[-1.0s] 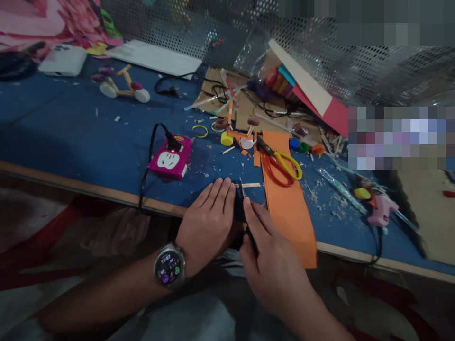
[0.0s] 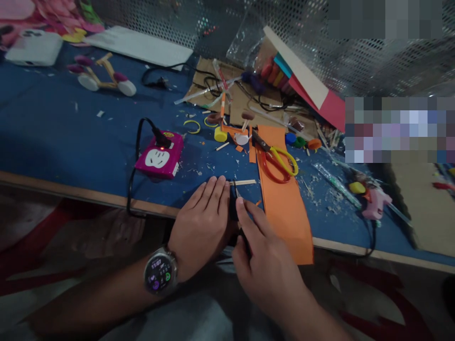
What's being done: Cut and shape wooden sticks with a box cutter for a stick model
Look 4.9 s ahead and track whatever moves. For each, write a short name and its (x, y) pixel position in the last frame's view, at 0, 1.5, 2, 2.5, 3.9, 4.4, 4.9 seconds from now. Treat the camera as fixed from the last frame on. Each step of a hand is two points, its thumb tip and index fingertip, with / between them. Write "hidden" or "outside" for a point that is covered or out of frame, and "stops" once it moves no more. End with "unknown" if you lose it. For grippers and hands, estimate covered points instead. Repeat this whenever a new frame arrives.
red box cutter: (240, 207) (243, 211) (327, 210) (332, 198) (241, 199) stops
right hand: (242, 237)/(235, 201) (245, 243)/(237, 204) (316, 212)/(315, 181) (327, 200)/(324, 178) (249, 239)/(239, 203) (247, 237)/(238, 202) (244, 229)/(233, 199)

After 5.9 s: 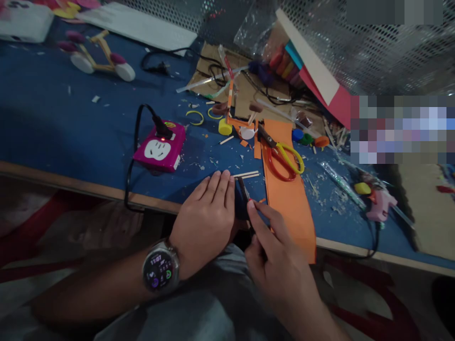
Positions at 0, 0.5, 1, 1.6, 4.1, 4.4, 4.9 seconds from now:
red box cutter: (250, 205) (247, 205) (246, 200) (250, 209) hidden (320, 155) (317, 151)
thin wooden stick: (246, 175) (246, 175) (246, 175) (245, 175) (283, 142) (281, 137) (278, 136)
left hand: (232, 206)/(234, 178) (231, 205)/(234, 179) (233, 205)/(233, 179) (232, 208)/(234, 179) (283, 148)/(283, 147) (283, 145)/(283, 141) (280, 141)/(283, 140)

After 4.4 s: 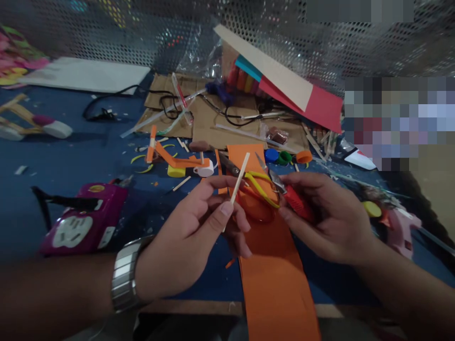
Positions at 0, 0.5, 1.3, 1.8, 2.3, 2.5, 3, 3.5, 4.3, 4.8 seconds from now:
red box cutter: (295, 200) (290, 196) (273, 210) (274, 209) (273, 214) (274, 211) (274, 214) stops
thin wooden stick: (237, 188) (233, 185) (235, 184) (234, 181) (244, 189) (241, 183) (244, 186) (244, 185) (248, 191) (248, 188)
left hand: (237, 200)/(242, 190) (233, 196)/(243, 186) (237, 198)/(246, 188) (236, 197)/(241, 180) (244, 210)/(251, 188) (241, 206)/(247, 183) (246, 208)/(250, 185) (243, 207)/(249, 189) (247, 213)/(249, 197) (243, 212)/(255, 194)
right hand: (280, 211)/(276, 180) (278, 208)/(262, 179) (273, 218)/(247, 194) (276, 215)/(248, 193) (276, 218)/(247, 199) (279, 215)/(250, 197) (279, 215)/(248, 198) (278, 215)/(248, 197) (277, 217)/(248, 200) (280, 217)/(250, 198)

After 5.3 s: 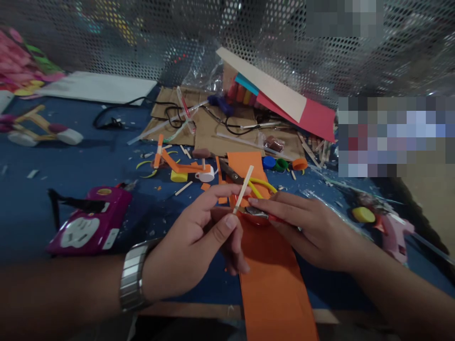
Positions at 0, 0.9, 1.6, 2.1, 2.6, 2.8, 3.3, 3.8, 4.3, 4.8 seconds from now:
red box cutter: (272, 218) (272, 221) (273, 214) (275, 224) (274, 226) (274, 226) (266, 205) (263, 208) (274, 209) (274, 209)
thin wooden stick: (243, 190) (249, 193) (242, 186) (248, 196) (251, 200) (249, 196) (230, 181) (258, 226) (251, 214) (251, 230)
left hand: (242, 212)/(245, 199) (244, 216)/(251, 204) (239, 207)/(245, 192) (243, 218)/(245, 211) (244, 222)/(251, 215) (245, 222)/(250, 212) (229, 196)/(234, 185) (244, 222)/(237, 230) (246, 219)/(241, 212) (253, 226)/(244, 245)
right hand: (277, 218)/(248, 201) (277, 222)/(247, 204) (280, 216)/(250, 199) (279, 223)/(248, 206) (277, 225)/(248, 210) (276, 225)/(247, 208) (269, 210)/(255, 193) (276, 240)/(263, 208) (275, 221)/(270, 222) (274, 242)/(267, 245)

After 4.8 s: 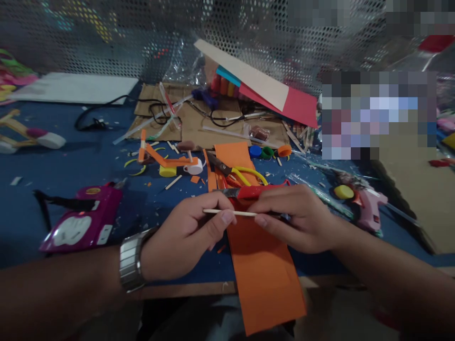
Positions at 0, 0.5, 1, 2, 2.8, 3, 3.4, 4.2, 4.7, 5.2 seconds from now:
thin wooden stick: (236, 213) (243, 229) (246, 238) (246, 240) (247, 244) (247, 245) (247, 247) (248, 250) stops
left hand: (236, 208)/(231, 228) (240, 231)/(232, 248) (246, 241)/(237, 259) (244, 237)/(233, 261) (243, 241)/(230, 265) (242, 242)/(230, 268) (245, 246)/(230, 270) (248, 249)/(229, 271) stops
right hand: (256, 221)/(252, 225) (248, 235)/(250, 245) (248, 249)/(266, 258) (250, 251)/(269, 260) (255, 260)/(272, 268) (254, 261)/(274, 269) (255, 264)/(274, 270) (255, 267)/(276, 274) stops

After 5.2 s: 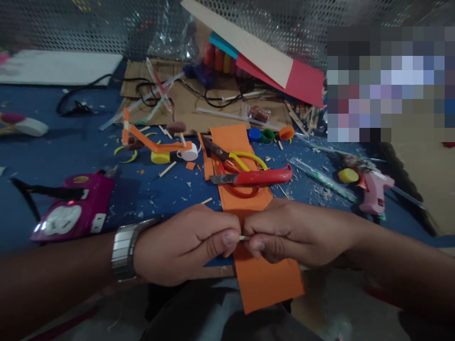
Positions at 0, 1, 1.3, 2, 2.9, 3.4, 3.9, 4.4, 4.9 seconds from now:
thin wooden stick: (243, 238) (245, 218) (243, 213) (241, 218) (240, 218) (241, 221) (244, 233) (239, 218) (242, 222)
left hand: (243, 236)/(224, 258) (239, 220)/(227, 238) (238, 215)/(229, 228) (235, 215)/(220, 235) (231, 216)/(221, 236) (240, 224)/(226, 241) (243, 235)/(229, 252) (235, 217)/(221, 234) (244, 227)/(226, 240)
right hand: (252, 256)/(272, 263) (247, 229)/(256, 235) (244, 220)/(257, 226) (253, 212)/(255, 228) (253, 216)/(253, 231) (242, 228)/(261, 237) (245, 241)/(264, 250) (250, 220)/(252, 230) (244, 230)/(259, 236)

